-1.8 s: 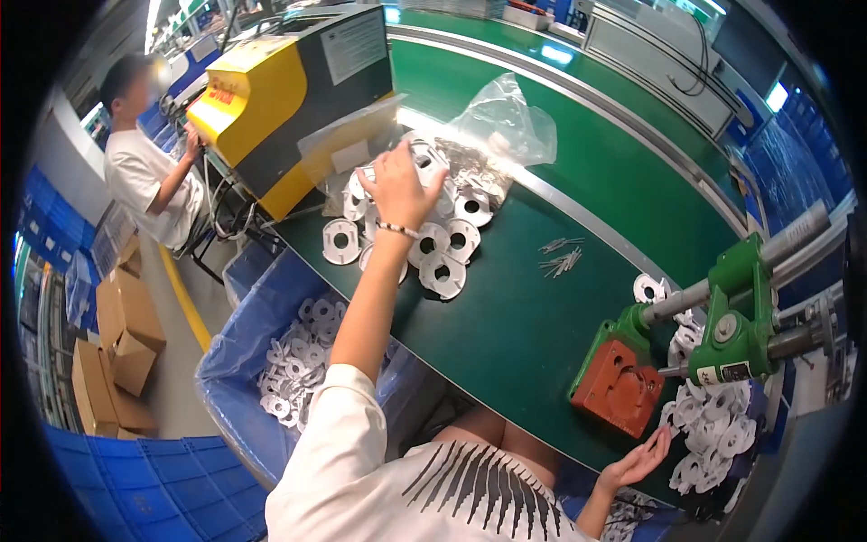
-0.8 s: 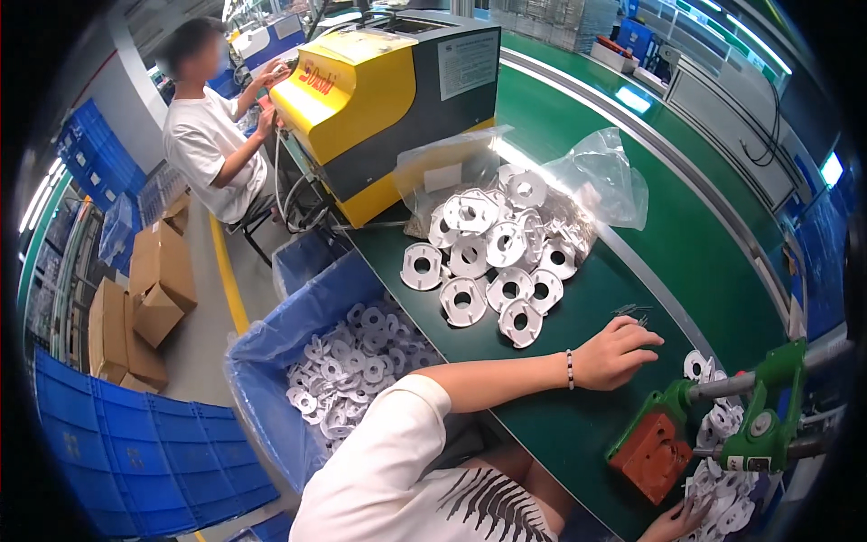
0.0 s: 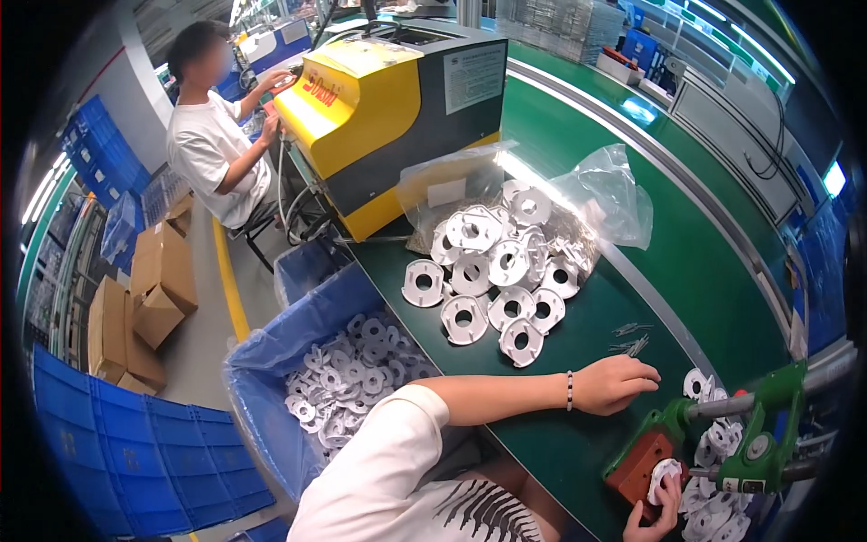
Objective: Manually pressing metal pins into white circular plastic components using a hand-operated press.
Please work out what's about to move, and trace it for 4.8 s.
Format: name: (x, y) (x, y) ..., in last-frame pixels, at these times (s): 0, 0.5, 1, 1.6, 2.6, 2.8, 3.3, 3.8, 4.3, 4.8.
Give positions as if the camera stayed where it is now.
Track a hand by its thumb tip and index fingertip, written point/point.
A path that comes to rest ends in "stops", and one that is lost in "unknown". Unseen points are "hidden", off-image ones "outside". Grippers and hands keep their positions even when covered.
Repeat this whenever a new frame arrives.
left hand: (630, 394)/(653, 387) (631, 392)/(654, 384) (630, 393)/(654, 383) (628, 392)/(653, 380) (625, 397)/(651, 386) (628, 395)/(653, 383) (616, 377)/(645, 370) (615, 375)/(645, 368) (616, 375)/(645, 369) (614, 369)/(639, 364)
right hand: (651, 493)/(659, 484) (646, 483)/(672, 478) (648, 476)/(681, 460) (654, 460)/(680, 444) (646, 465)/(661, 442) (641, 475)/(660, 446) (630, 487)/(681, 471) (652, 483)/(674, 479) (678, 486)/(689, 477) (637, 487)/(651, 472)

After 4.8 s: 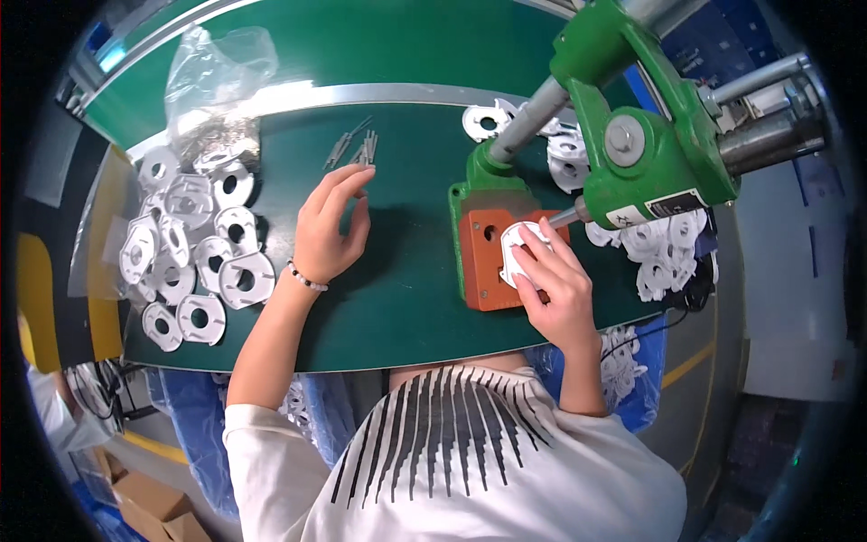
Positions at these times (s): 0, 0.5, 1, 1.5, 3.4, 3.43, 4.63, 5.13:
white circular plastic component: (527, 253) (523, 246) (531, 248) (521, 233) (525, 232) (525, 233) (530, 244) (537, 259)
left hand: (356, 201)/(369, 173) (339, 183)/(341, 164) (358, 175)/(346, 164) (357, 175)/(347, 169) (359, 175)/(344, 170) (359, 175)/(344, 170) (361, 177)/(347, 173) (344, 180)/(329, 178)
right hand: (519, 276)/(517, 251) (496, 301)/(518, 244) (503, 285)/(522, 243) (505, 287)/(522, 246) (508, 290)/(523, 245) (507, 290)/(522, 245) (507, 288)/(524, 244) (511, 307)/(531, 257)

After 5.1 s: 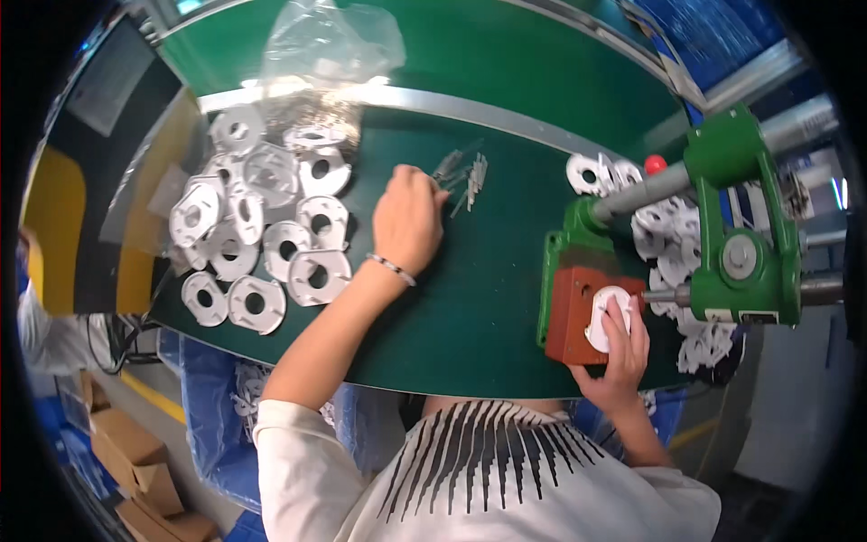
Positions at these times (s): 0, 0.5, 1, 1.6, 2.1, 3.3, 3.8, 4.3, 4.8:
white circular plastic component: (610, 318) (616, 321) (620, 314) (619, 315) (607, 301) (586, 306) (601, 306) (608, 310) (611, 309)
thin metal pin: hidden (450, 206) hidden hidden (463, 179) (610, 282) hidden hidden hidden
left hand: (443, 196)/(430, 190) (434, 206)/(427, 195) (453, 205)/(452, 193) (463, 212)/(463, 204) (458, 199)/(454, 190) (603, 288)/(608, 277) (603, 290)/(608, 279) (610, 290)/(618, 281) (613, 290)/(618, 281)
right hand: (572, 358)/(607, 316) (573, 355)/(605, 316) (578, 345)/(611, 304) (572, 342)/(605, 297) (572, 344)/(605, 293) (565, 354)/(595, 313) (572, 351)/(599, 312) (604, 346)/(638, 318) (618, 346)/(646, 315)

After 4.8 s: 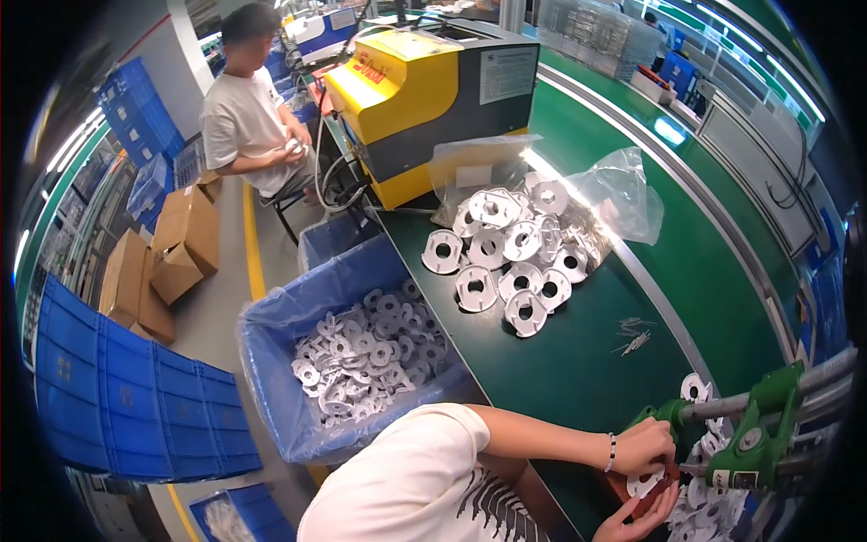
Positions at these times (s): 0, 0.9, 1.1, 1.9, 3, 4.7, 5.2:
press lever with red knob: hidden (814, 376) hidden outside hidden (786, 484) (786, 484)
left hand: (655, 470)/(662, 466) (646, 477)/(676, 438) (636, 488)/(690, 416) (641, 455)/(688, 406) (644, 467)/(660, 450) unknown

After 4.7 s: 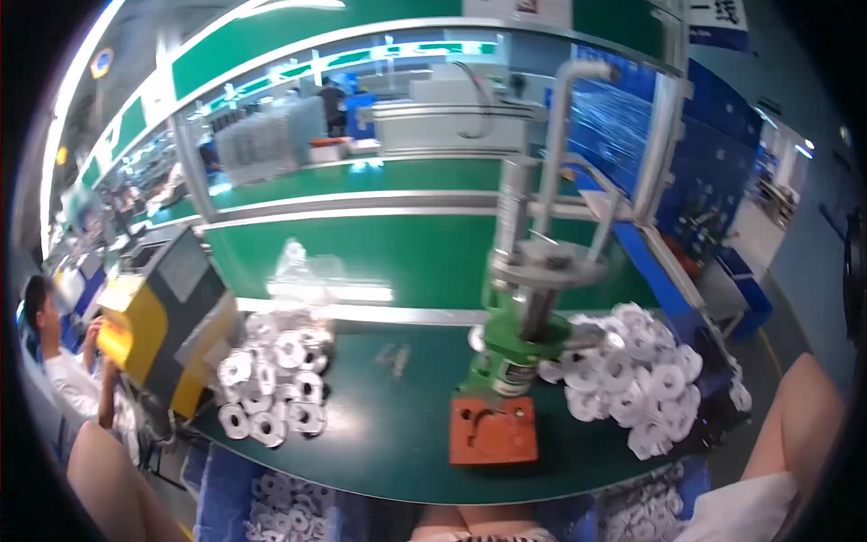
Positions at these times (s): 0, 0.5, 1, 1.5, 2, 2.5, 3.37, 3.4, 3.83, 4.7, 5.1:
white circular plastic component: hidden hidden hidden hidden hidden (527, 450) (489, 444) (489, 443) (496, 441) (494, 430) (495, 430)
right hand: (631, 469)/(646, 442) (763, 488)/(782, 463) (559, 375)/(550, 362) (509, 338)/(508, 320) (547, 349)/(544, 332) (563, 453)/(554, 449) (508, 455)/(506, 418) (508, 455)/(508, 417) (517, 435)/(519, 422) (510, 447)/(508, 426) (520, 449)/(525, 424)

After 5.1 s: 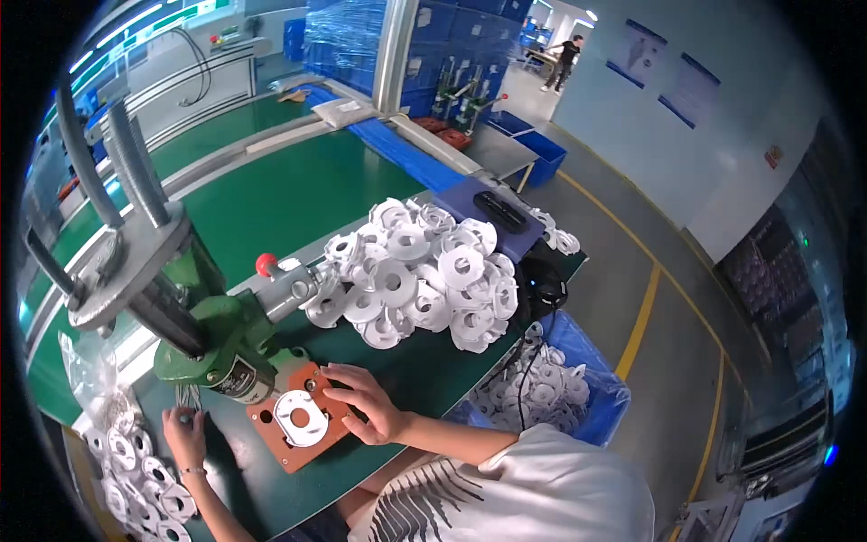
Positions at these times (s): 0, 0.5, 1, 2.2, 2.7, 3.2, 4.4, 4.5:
white circular plastic component: (301, 417) (301, 417) (301, 416) (303, 416) (304, 415) (305, 413) (277, 440) (266, 444)
thin metal pin: hidden hidden (252, 435) (289, 387) (292, 394) hidden hidden hidden
press lever with red knob: (280, 275) hidden hidden hidden hidden (302, 309) (281, 278) (281, 278)
left hand: (195, 417)/(185, 414) (190, 427)/(185, 424) (244, 433)/(244, 423) (292, 398)/(285, 386) (298, 400)/(263, 372) (305, 411)/(259, 376) (262, 441)/(241, 425) (251, 446)/(230, 431)
right hand: (342, 417)/(326, 391) (353, 409)/(334, 390) (333, 442)/(315, 420) (333, 444)/(315, 421) (323, 267)/(291, 270) (380, 230)/(405, 266) (311, 259)/(325, 271) (320, 269)/(331, 277)

